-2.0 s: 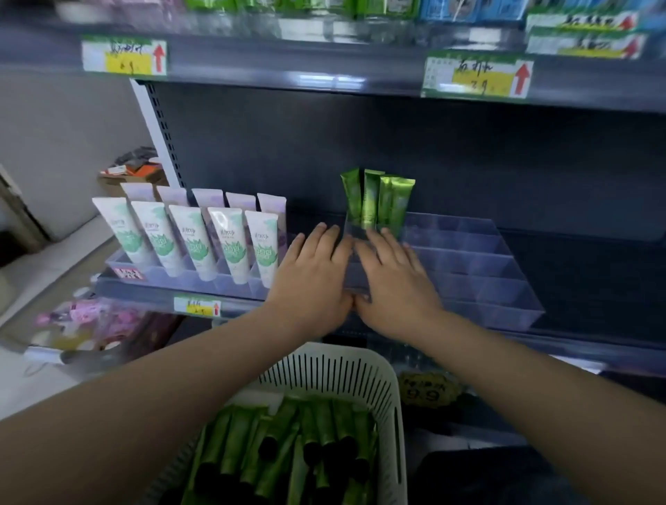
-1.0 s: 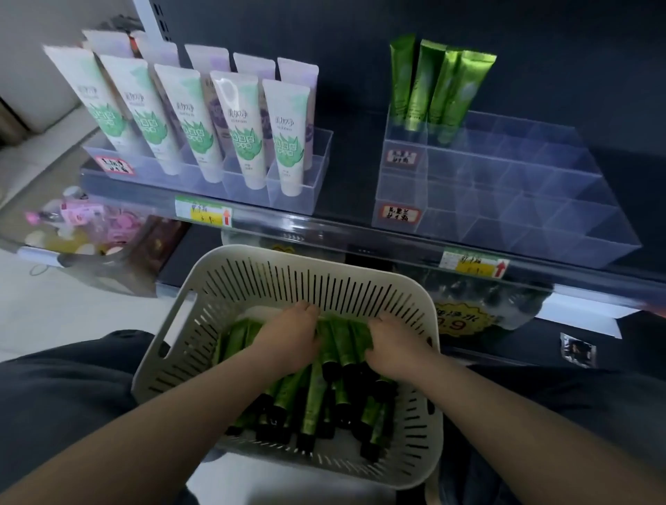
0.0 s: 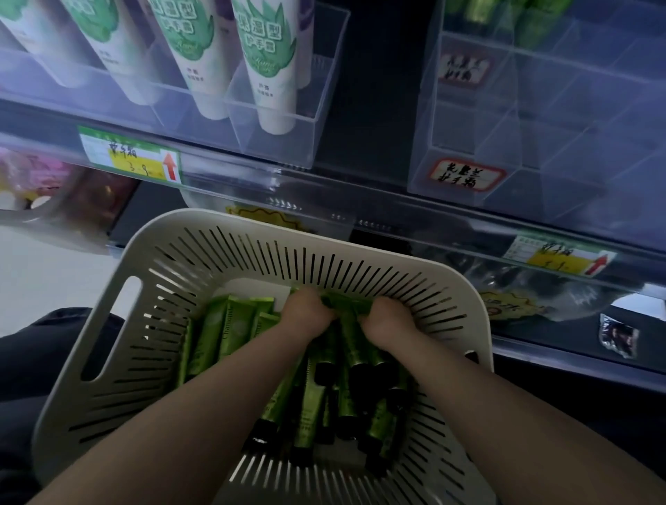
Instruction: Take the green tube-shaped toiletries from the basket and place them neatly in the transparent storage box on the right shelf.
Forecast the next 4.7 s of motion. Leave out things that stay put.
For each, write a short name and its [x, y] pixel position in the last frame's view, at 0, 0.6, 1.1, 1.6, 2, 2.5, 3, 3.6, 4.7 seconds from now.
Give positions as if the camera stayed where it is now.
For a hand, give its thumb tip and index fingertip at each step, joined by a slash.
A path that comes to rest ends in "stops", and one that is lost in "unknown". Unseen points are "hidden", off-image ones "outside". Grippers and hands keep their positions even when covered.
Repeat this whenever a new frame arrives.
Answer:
green tube with black cap: [326, 349] [327, 351] [325, 353] [386, 332] [526, 275] outside outside outside outside
green tube with black cap: [354, 342] [370, 347] [369, 345] [442, 342] [583, 284] outside outside outside outside
left hand: [336, 308]/[329, 315] [327, 311]/[326, 313] [333, 299]/[335, 306] [412, 262]/[414, 267] [631, 148]/[654, 183] outside outside outside outside
right hand: [361, 316]/[367, 316] [362, 309]/[362, 311] [366, 301]/[367, 301] [466, 280]/[468, 276] outside unknown

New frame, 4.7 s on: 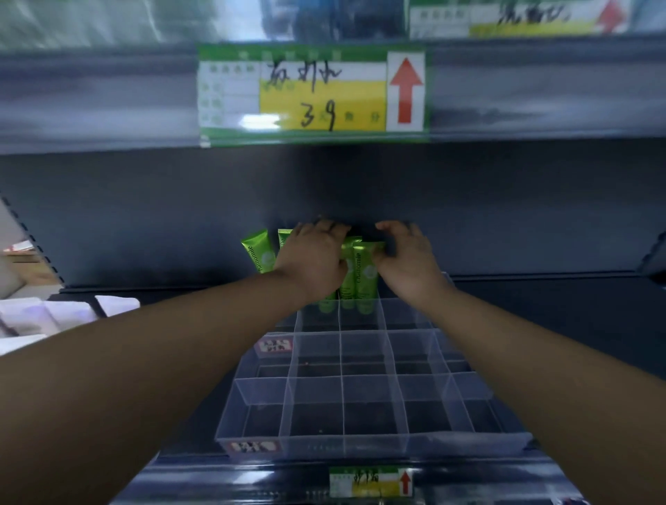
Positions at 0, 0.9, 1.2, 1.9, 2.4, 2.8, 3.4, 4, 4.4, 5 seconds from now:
left hand: [344, 257]/[348, 219] [276, 357]/[264, 267] [214, 489]/[198, 367] outside outside outside outside outside outside outside
right hand: [374, 248]/[375, 221] [273, 351]/[301, 271] [204, 478]/[242, 355] outside outside outside outside outside outside outside

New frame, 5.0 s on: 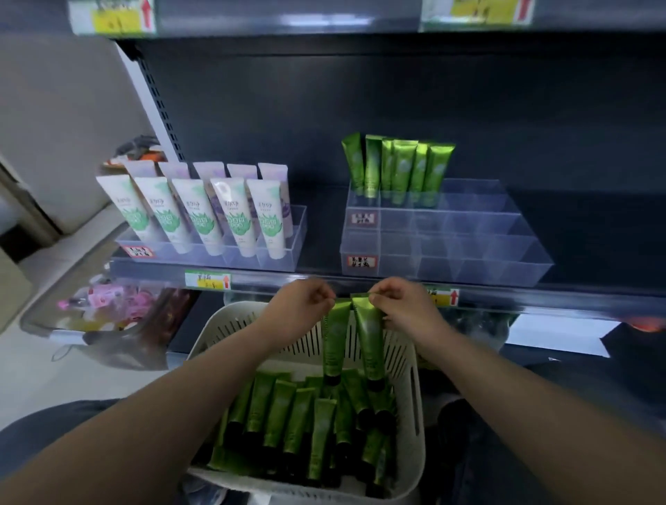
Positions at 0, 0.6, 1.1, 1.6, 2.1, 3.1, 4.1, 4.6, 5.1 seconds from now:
green tube with black cap: [334, 342] [402, 260] [467, 185] [476, 152] [465, 152] [452, 174] stops
green tube with black cap: [369, 342] [430, 275] [490, 207] [503, 158] [486, 149] [469, 175] stops
left hand: [332, 299]/[335, 302] [397, 206]/[400, 211] [464, 134]/[466, 139] [468, 111]/[474, 117] [465, 115]/[470, 121] [455, 137]/[459, 145] [455, 169]/[460, 126] [395, 223]/[397, 165] [345, 313]/[334, 250]
right hand: [368, 295]/[364, 295] [441, 220]/[443, 223] [513, 160]/[513, 158] [525, 125]/[527, 118] [508, 120]/[505, 117] [489, 146]/[477, 146] [454, 168]/[467, 128] [399, 219]/[412, 165] [344, 311]/[352, 252]

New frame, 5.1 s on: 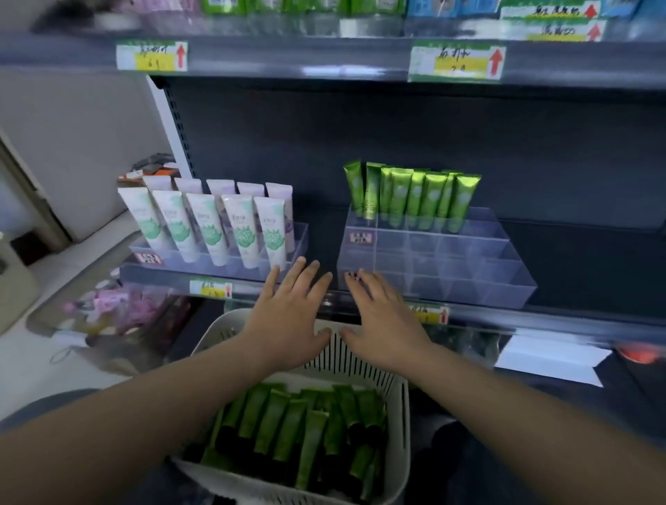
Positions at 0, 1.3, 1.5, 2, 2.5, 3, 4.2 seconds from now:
green tube with black cap: [289, 429] [289, 429] [289, 429] [284, 441] [285, 440] [287, 419] [440, 274]
green tube with black cap: [310, 448] [310, 448] [305, 450] [307, 460] [306, 449] [314, 422] [465, 286]
left hand: [338, 323]/[330, 264] [298, 404]/[295, 394] [300, 407]/[297, 402] [305, 409]/[298, 407] [297, 409]/[299, 402] [291, 390]/[297, 386] [443, 234]/[448, 232]
right hand: [336, 322]/[347, 267] [312, 430]/[320, 423] [309, 431]/[318, 422] [308, 440]/[316, 419] [310, 429]/[306, 418] [317, 407]/[316, 399] [462, 263]/[463, 258]

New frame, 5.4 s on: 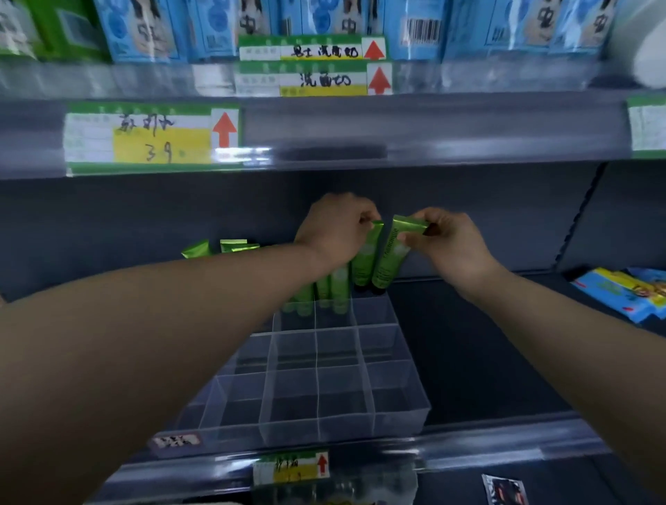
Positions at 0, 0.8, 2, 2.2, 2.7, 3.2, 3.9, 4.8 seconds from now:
green tube with black cap: [366, 255] [359, 273] stops
green tube with black cap: [395, 254] [380, 270] stops
left hand: [368, 215]/[381, 213] [358, 239]/[368, 239] [324, 295]/[341, 242] [299, 319]/[311, 256] [176, 428]/[169, 327] outside/[7, 469] outside outside
right hand: [398, 234]/[399, 230] [388, 249]/[379, 251] [343, 290]/[359, 248] [309, 310]/[334, 254] [177, 407]/[218, 311] outside/[87, 438] outside outside

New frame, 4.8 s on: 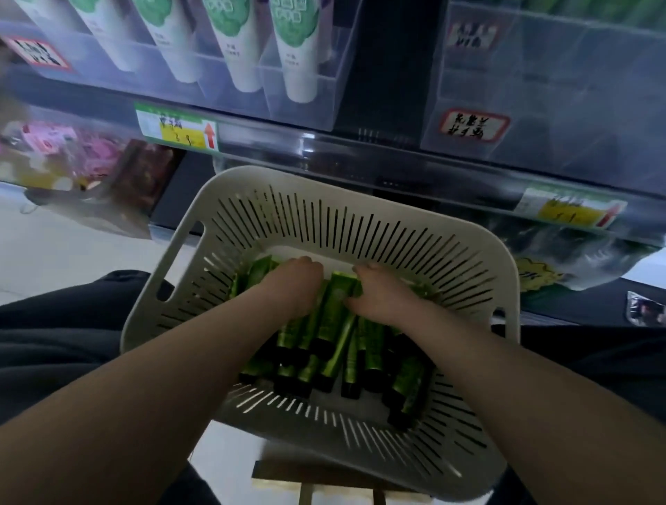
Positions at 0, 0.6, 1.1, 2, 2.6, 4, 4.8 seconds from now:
green tube with black cap: [310, 323] [312, 318] [312, 318] [313, 331] [462, 310] outside outside
green tube with black cap: [333, 312] [329, 321] [333, 323] [376, 339] [536, 314] outside outside
left hand: [311, 288]/[315, 271] [307, 279]/[305, 273] [306, 280]/[304, 271] [326, 282]/[335, 271] [479, 198]/[489, 197] outside outside
right hand: [341, 298]/[350, 272] [330, 297]/[338, 272] [348, 293]/[345, 271] [382, 300]/[375, 285] [535, 239]/[524, 222] outside outside

